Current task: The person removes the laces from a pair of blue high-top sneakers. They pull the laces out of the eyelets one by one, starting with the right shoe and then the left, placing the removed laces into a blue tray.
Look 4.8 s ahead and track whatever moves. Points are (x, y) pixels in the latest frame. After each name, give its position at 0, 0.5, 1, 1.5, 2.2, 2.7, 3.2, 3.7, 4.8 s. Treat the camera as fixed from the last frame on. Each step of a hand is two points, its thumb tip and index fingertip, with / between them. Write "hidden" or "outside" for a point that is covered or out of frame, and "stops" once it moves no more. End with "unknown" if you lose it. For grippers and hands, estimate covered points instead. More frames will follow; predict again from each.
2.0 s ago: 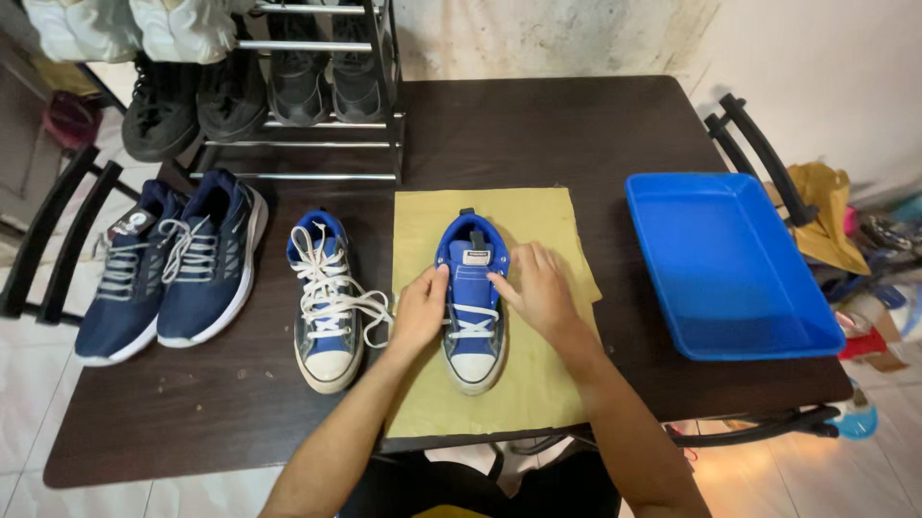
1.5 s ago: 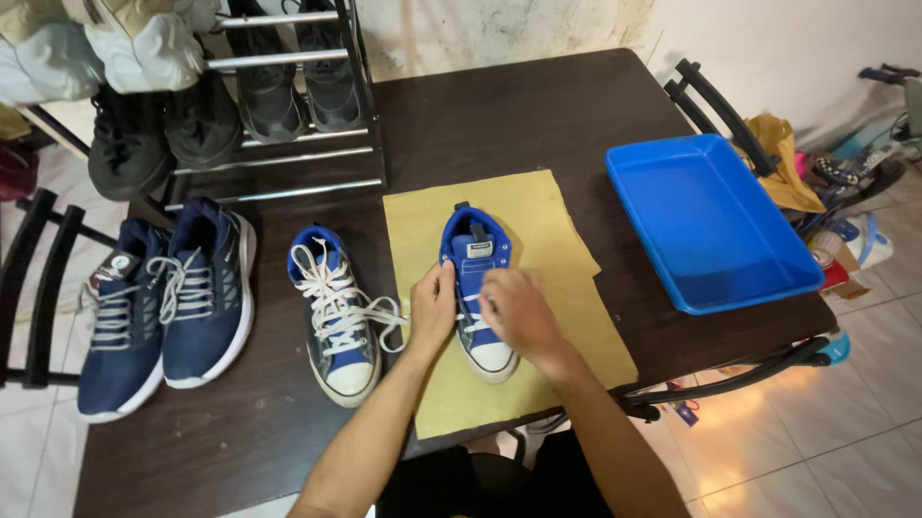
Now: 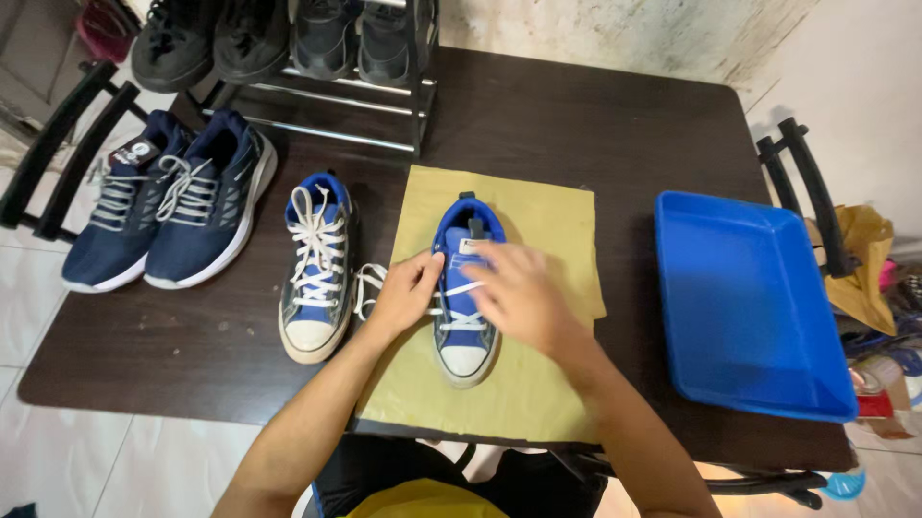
white shoelace: (461, 304) (483, 294) (502, 305) (495, 313) (462, 320) (463, 318) (463, 320) (461, 316) (467, 313)
left hand: (440, 257)/(443, 269) (440, 257)/(433, 274) (442, 261)/(429, 275) (479, 330)/(471, 317) (418, 327)/(412, 311) (441, 318)/(436, 308) (431, 338)/(447, 303) (438, 314)/(436, 296) (438, 304)/(440, 289)
right hand: (483, 294)/(476, 275) (538, 270)/(543, 265) (583, 268)/(591, 248) (486, 283)/(498, 287) (493, 279)/(500, 284) (495, 279)/(501, 284) (495, 276)/(499, 281) (501, 271)/(503, 282) (510, 269)/(515, 276)

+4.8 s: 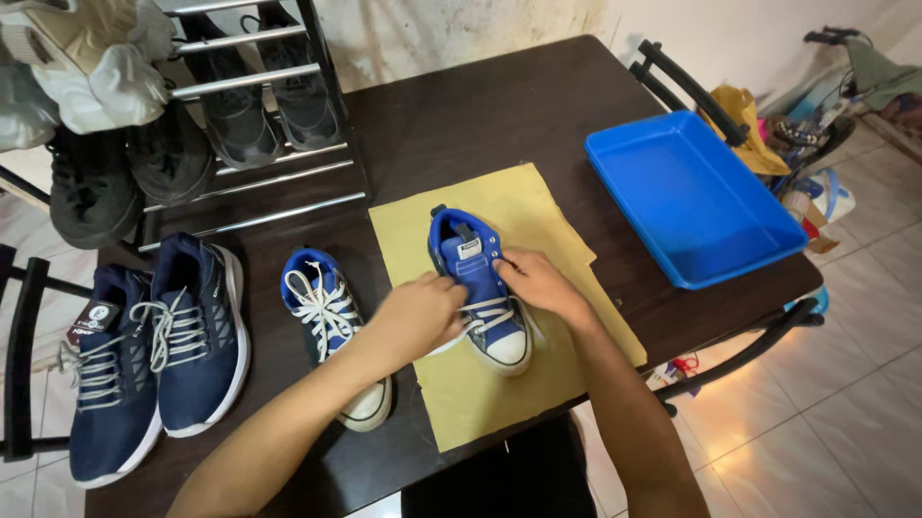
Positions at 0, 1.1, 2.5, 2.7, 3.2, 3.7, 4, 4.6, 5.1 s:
white shoelace: (481, 315) (482, 323) (479, 323) (479, 319) (471, 323) (474, 325) (472, 336) (479, 321) (473, 315)
left hand: (454, 318)/(450, 306) (461, 325)/(455, 319) (452, 306)/(446, 328) (447, 305)/(447, 325) (446, 309)/(438, 327) stops
right hand: (497, 261)/(503, 266) (483, 273)/(488, 284) (502, 301)/(507, 293) (504, 300)/(502, 285) (489, 298)/(490, 291) (491, 315)/(478, 299) (477, 318)/(466, 308) (500, 300)/(491, 283) (505, 275)/(507, 269)

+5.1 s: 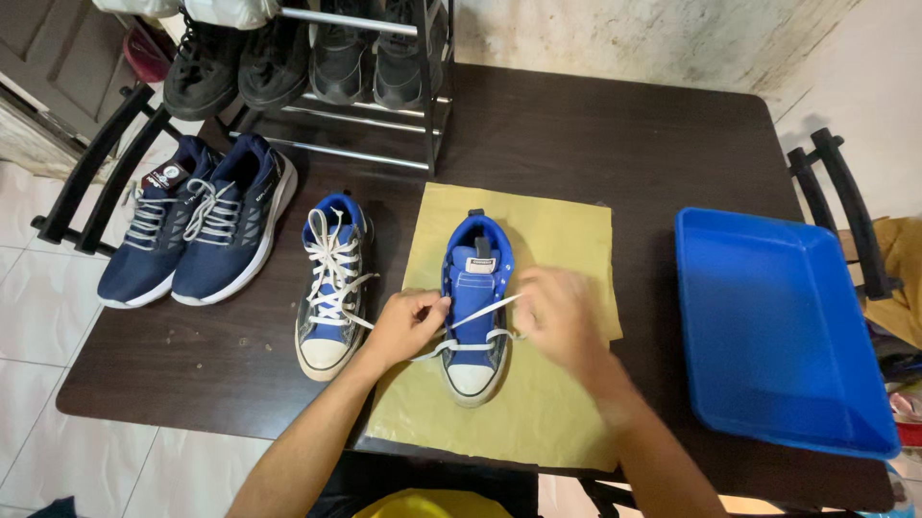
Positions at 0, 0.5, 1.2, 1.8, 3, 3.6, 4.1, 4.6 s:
white shoelace: (473, 325) (465, 335) (498, 334) (491, 343) (494, 360) (482, 357) (478, 365) (480, 343)
left hand: (448, 302)/(436, 315) (450, 304)/(435, 316) (470, 340)/(457, 329) (488, 360)/(486, 351) (464, 388)/(463, 374) (481, 371)/(491, 357) (454, 368)/(470, 364) (483, 350)/(492, 342)
right hand: (524, 302)/(528, 298) (486, 327)/(484, 313) (531, 329)/(526, 317) (488, 305)/(488, 299) (503, 370)/(499, 349) (481, 406)/(466, 398) (494, 355)/(490, 349) (503, 340)/(486, 313)

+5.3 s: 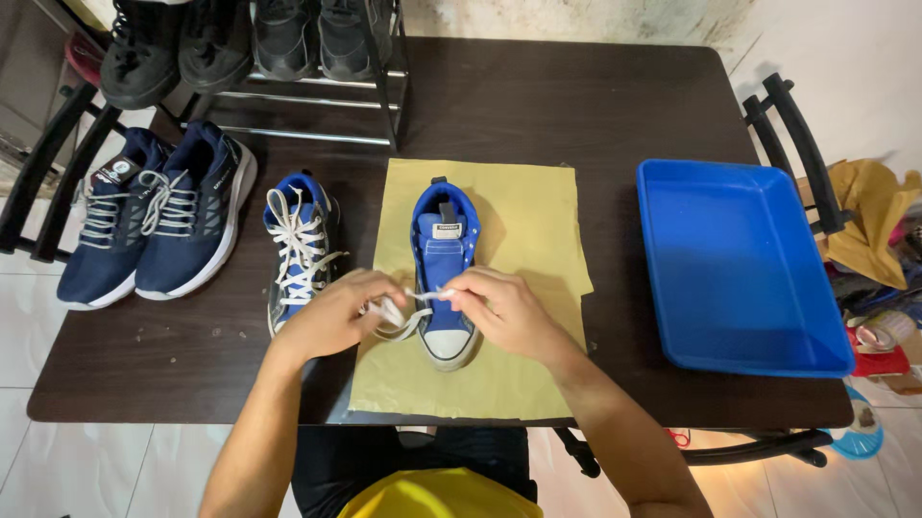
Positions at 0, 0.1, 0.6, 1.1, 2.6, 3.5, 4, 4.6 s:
white shoelace: (408, 308) (398, 306) (410, 302) (387, 303) (420, 307) (537, 276) (435, 264) (469, 280)
left hand: (387, 312)/(399, 297) (378, 306)/(399, 281) (438, 304)/(438, 301) (464, 341)/(468, 335) (425, 325)/(432, 305) (436, 322)/(436, 307) (439, 254)/(442, 249) (425, 268)/(437, 259)
right hand: (453, 294)/(445, 293) (444, 295)/(432, 293) (460, 287)/(451, 270) (456, 303)/(449, 292) (450, 313)/(448, 313) (695, 236)/(650, 241) (484, 289)/(489, 279) (502, 254)/(486, 272)

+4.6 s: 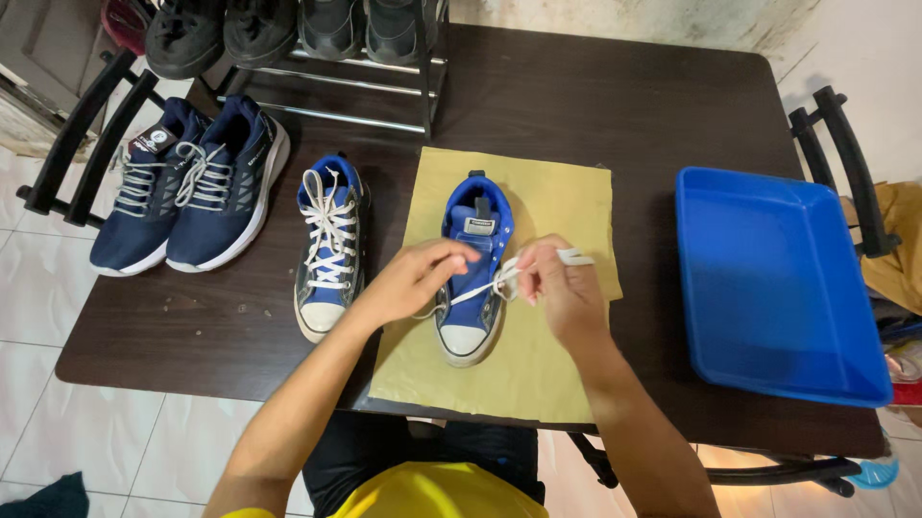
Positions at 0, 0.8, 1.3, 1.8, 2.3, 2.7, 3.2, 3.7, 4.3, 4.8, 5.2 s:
blue high-top sneaker with white toe cap: (473, 269) (473, 269) (473, 269) (471, 268) (474, 272) (476, 274) (473, 271) (514, 262) stops
white shoelace: (509, 276) (544, 289) (532, 306) (551, 297) (528, 306) (545, 309) (538, 315) (680, 273) (824, 254) (889, 271) (717, 300)
left hand: (464, 261)/(475, 253) (477, 279)/(477, 275) (481, 283)/(483, 263) (435, 310)/(447, 297) (441, 305)/(446, 295) (440, 305)/(454, 298) (443, 304)/(454, 299) (543, 329)/(549, 318) (733, 323)/(727, 271) (908, 257)/outside (731, 297)/(762, 282)
right hand: (544, 252)/(526, 269) (618, 259)/(600, 289) (476, 301)/(497, 253) (460, 312)/(466, 306) (550, 255)/(549, 254) (567, 299)/(561, 279) (539, 293)/(537, 287) (754, 245)/(752, 234) outside outside (780, 328)/(800, 303)

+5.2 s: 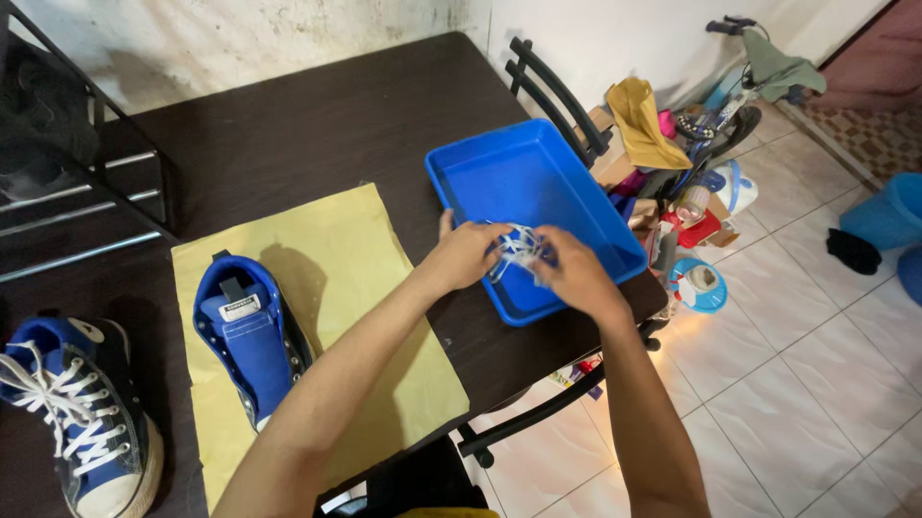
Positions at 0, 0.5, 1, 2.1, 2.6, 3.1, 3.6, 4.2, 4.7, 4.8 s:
blue high-top sneaker with white toe cap: (255, 342) (255, 342) (255, 342) (236, 354) (310, 222) (334, 223) (303, 234) stops
white shoelace: (519, 250) (512, 298) (524, 302) stops
blue plastic tray: (533, 219) (521, 258) (536, 262) stops
blue high-top sneaker with white toe cap: (84, 422) (84, 422) (84, 422) (84, 422) (84, 422) (84, 422) (84, 422) (160, 350) (236, 344) (234, 347)
left hand: (493, 255)/(509, 232) (471, 309)/(486, 287) (343, 323)/(353, 312) (191, 371)/(186, 338) (270, 237)/(269, 206) (270, 238)/(281, 233) outside (98, 376)/(100, 350) (189, 362)/(195, 336) (179, 351)/(188, 334)
right hand: (533, 263)/(539, 236) (522, 344)/(521, 303) (410, 347)/(389, 302) (241, 330)/(253, 311) (336, 191)/(345, 194) (349, 195)/(360, 185) (107, 411)/(98, 361) (188, 359)/(186, 298) (278, 333)/(275, 292) (283, 322)/(279, 290)

